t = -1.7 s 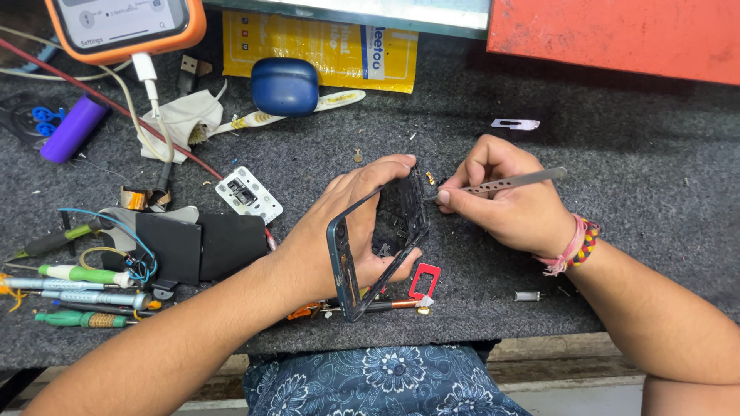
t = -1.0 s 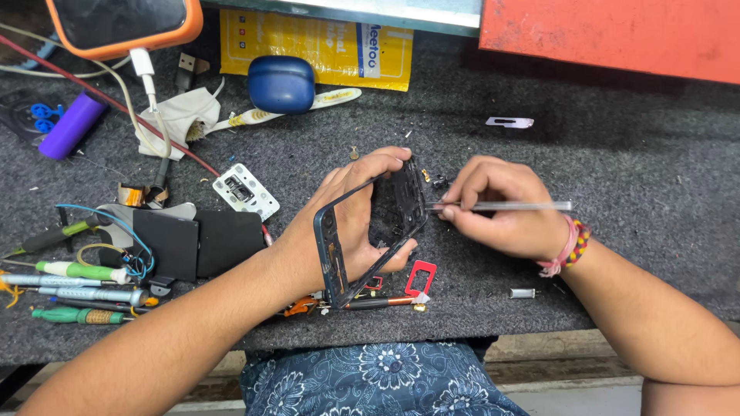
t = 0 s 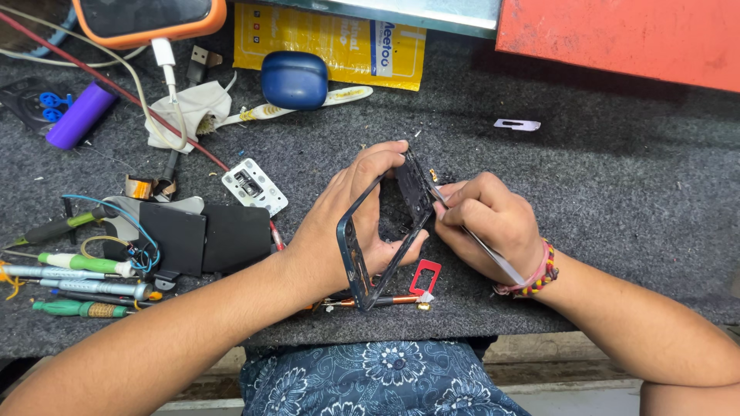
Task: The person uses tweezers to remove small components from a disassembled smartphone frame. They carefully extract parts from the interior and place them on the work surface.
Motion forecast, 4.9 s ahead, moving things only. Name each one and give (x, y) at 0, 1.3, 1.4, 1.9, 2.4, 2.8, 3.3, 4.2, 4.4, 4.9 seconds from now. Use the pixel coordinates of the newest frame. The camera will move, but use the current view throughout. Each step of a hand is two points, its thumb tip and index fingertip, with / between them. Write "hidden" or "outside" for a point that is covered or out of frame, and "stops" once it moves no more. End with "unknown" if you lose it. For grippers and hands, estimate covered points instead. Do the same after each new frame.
metal tweezers: (478, 239) (510, 206) (509, 206) (503, 208) (506, 199) (511, 200) (497, 219) (503, 212) stops
right hand: (435, 214)/(452, 220) (468, 207)/(484, 179) (466, 207)/(481, 181) (458, 207)/(477, 201) (459, 208)/(476, 193) (463, 205)/(473, 193) (448, 213)/(462, 201) (456, 212)/(466, 199) (454, 209)/(467, 200) (453, 206)/(462, 201)

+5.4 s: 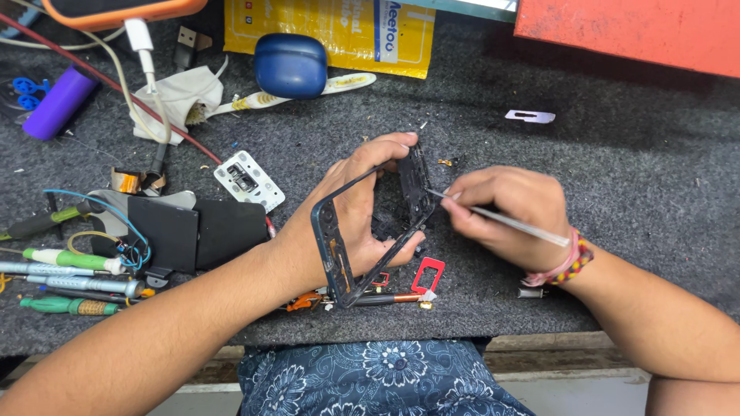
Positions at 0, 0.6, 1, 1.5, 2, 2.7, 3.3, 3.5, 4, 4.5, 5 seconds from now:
metal tweezers: (499, 218) (503, 205) (529, 212) (477, 226) (469, 232) (472, 224) (465, 234) (495, 233) (524, 228) (499, 225) (476, 240)
left hand: (418, 244)/(405, 146) (415, 244)/(406, 151) (418, 244)/(407, 147) (416, 243)/(406, 151) (417, 245)/(410, 163) (419, 245)/(410, 157) (417, 247)/(408, 156) (417, 246)/(408, 156) (419, 247)/(404, 146) stops
right hand: (446, 208)/(464, 203) (451, 226)/(464, 220) (468, 205)/(481, 195) (439, 198)/(435, 179) (441, 206)/(443, 193) (437, 202)/(433, 185) (440, 202)/(443, 186) (458, 195)/(462, 189) (470, 207)/(484, 212) (451, 214)/(476, 215) (437, 218)/(461, 223)

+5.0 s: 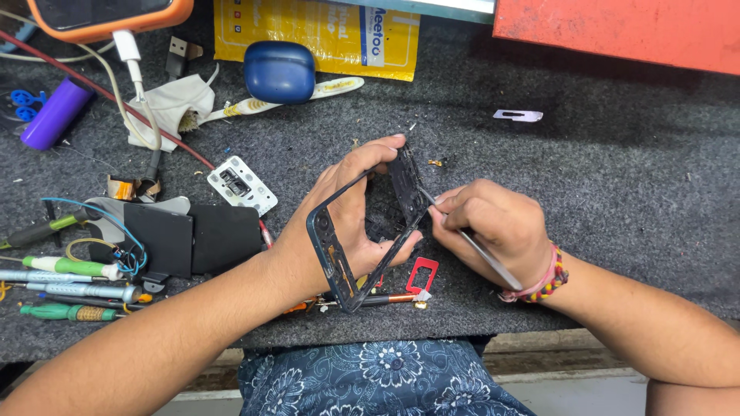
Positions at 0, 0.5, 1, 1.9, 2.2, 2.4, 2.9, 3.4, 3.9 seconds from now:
metal tweezers: (471, 240) (464, 232) (484, 226) (470, 233) (465, 231) (484, 255) (475, 235) (484, 230) (472, 223)
left hand: (415, 241)/(396, 143) (414, 241)/(390, 145) (411, 240)/(393, 143) (415, 236)/(388, 142) (414, 232)/(385, 141) (413, 232)/(385, 141) (417, 233)/(386, 140) (414, 236)/(393, 139) (416, 252)/(408, 154)
right hand: (431, 219)/(455, 224) (429, 207)/(443, 210) (439, 209)/(464, 214) (430, 211)/(449, 214) (429, 209)/(443, 213) (429, 208)/(439, 211) (432, 200)/(445, 204) (447, 202)/(454, 197) (433, 202)/(431, 183)

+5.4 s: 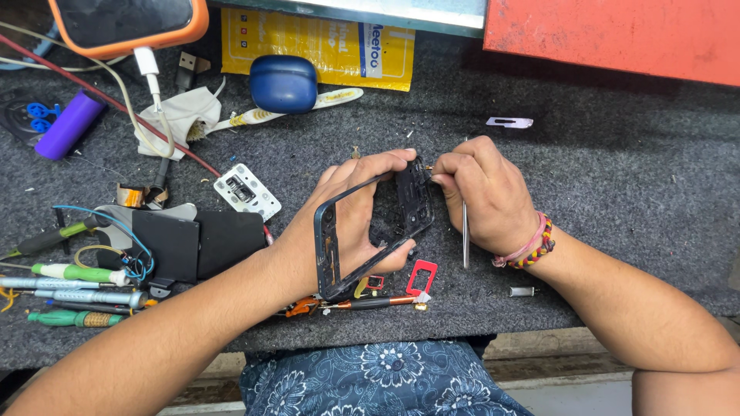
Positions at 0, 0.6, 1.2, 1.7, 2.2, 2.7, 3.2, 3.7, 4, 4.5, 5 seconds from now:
black smartphone frame: (412, 201) (413, 203) (411, 204) (412, 206) (415, 209) (422, 212) (428, 217) (418, 215) (414, 215) (421, 214) (428, 218)
metal tweezers: (465, 214) (470, 212) (485, 212) (478, 221) (473, 219) (504, 211) (525, 206) (509, 212) (476, 229) (477, 228) (500, 223)
left hand: (408, 254)/(404, 154) (408, 256)/(406, 159) (408, 256)/(409, 158) (408, 257)/(409, 164) (408, 260)/(411, 168) (403, 262)/(406, 165) (397, 272)/(406, 167) (412, 263)/(411, 168) (407, 267)/(417, 188) (411, 262)/(414, 167) (403, 273)/(413, 170)
right hand: (436, 177)/(442, 170) (443, 170)/(450, 162) (443, 172)/(441, 165) (432, 198)/(430, 178) (437, 193)/(439, 180) (451, 192)/(454, 186) (462, 195)/(461, 191) (448, 220)/(438, 184) (435, 206)/(430, 188) (441, 195)/(444, 184) (451, 193)/(457, 188)

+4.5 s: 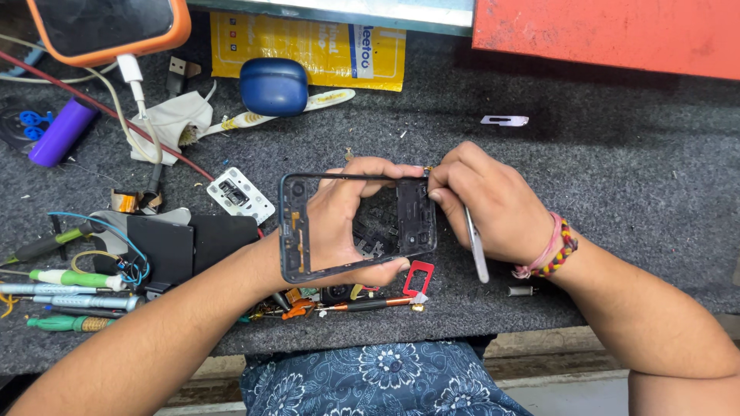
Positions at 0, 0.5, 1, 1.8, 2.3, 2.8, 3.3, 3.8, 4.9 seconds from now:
metal tweezers: (472, 230) (495, 224) (504, 218) (469, 226) (485, 211) (501, 206) (522, 203) (461, 225) (498, 222)
small black phone component: hidden hidden hidden hidden hidden (436, 173) (423, 180) (414, 189) (440, 193)
right hand: (436, 197)/(438, 186) (445, 195)/(451, 190) (453, 211)/(437, 191) (437, 193)/(444, 180) (450, 173)/(456, 171) (451, 174)/(450, 179) (464, 188)/(445, 179) (421, 206)/(422, 182) (452, 198)/(455, 190)

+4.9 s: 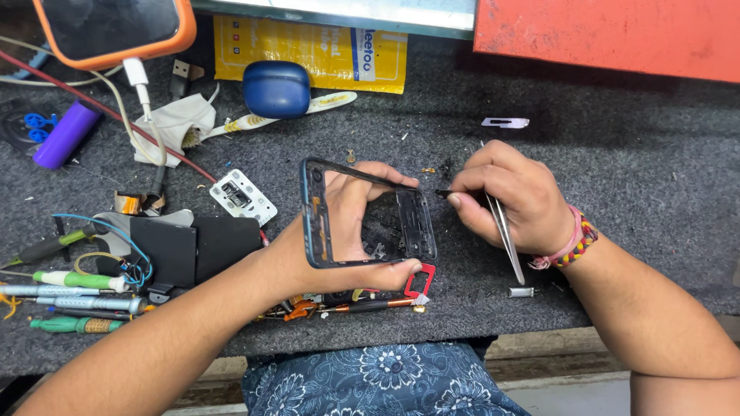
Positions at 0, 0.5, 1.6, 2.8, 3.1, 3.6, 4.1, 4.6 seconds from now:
black smartphone frame: (414, 224) (413, 220) (405, 189) (403, 187) (399, 187) (400, 192) (400, 193) (373, 191)
metal tweezers: (501, 222) (549, 206) (568, 232) (496, 188) (492, 175) (483, 167) (487, 178) (574, 140)
small black phone component: (443, 193) (494, 166) (479, 183) hidden hidden hidden hidden (472, 181)
left hand: (411, 276)/(403, 183) (408, 271)/(406, 181) (406, 250)/(390, 161) (402, 247)/(395, 148) (398, 244)/(394, 146) (396, 245)/(398, 152) (399, 248)/(395, 153) (395, 249)/(337, 129)
right hand: (455, 198)/(458, 190) (495, 171)/(513, 162) (514, 208)/(493, 189) (463, 196)/(473, 188) (463, 187)/(471, 178) (457, 185)/(461, 172) (459, 194)/(467, 185) (548, 155)/(531, 142)

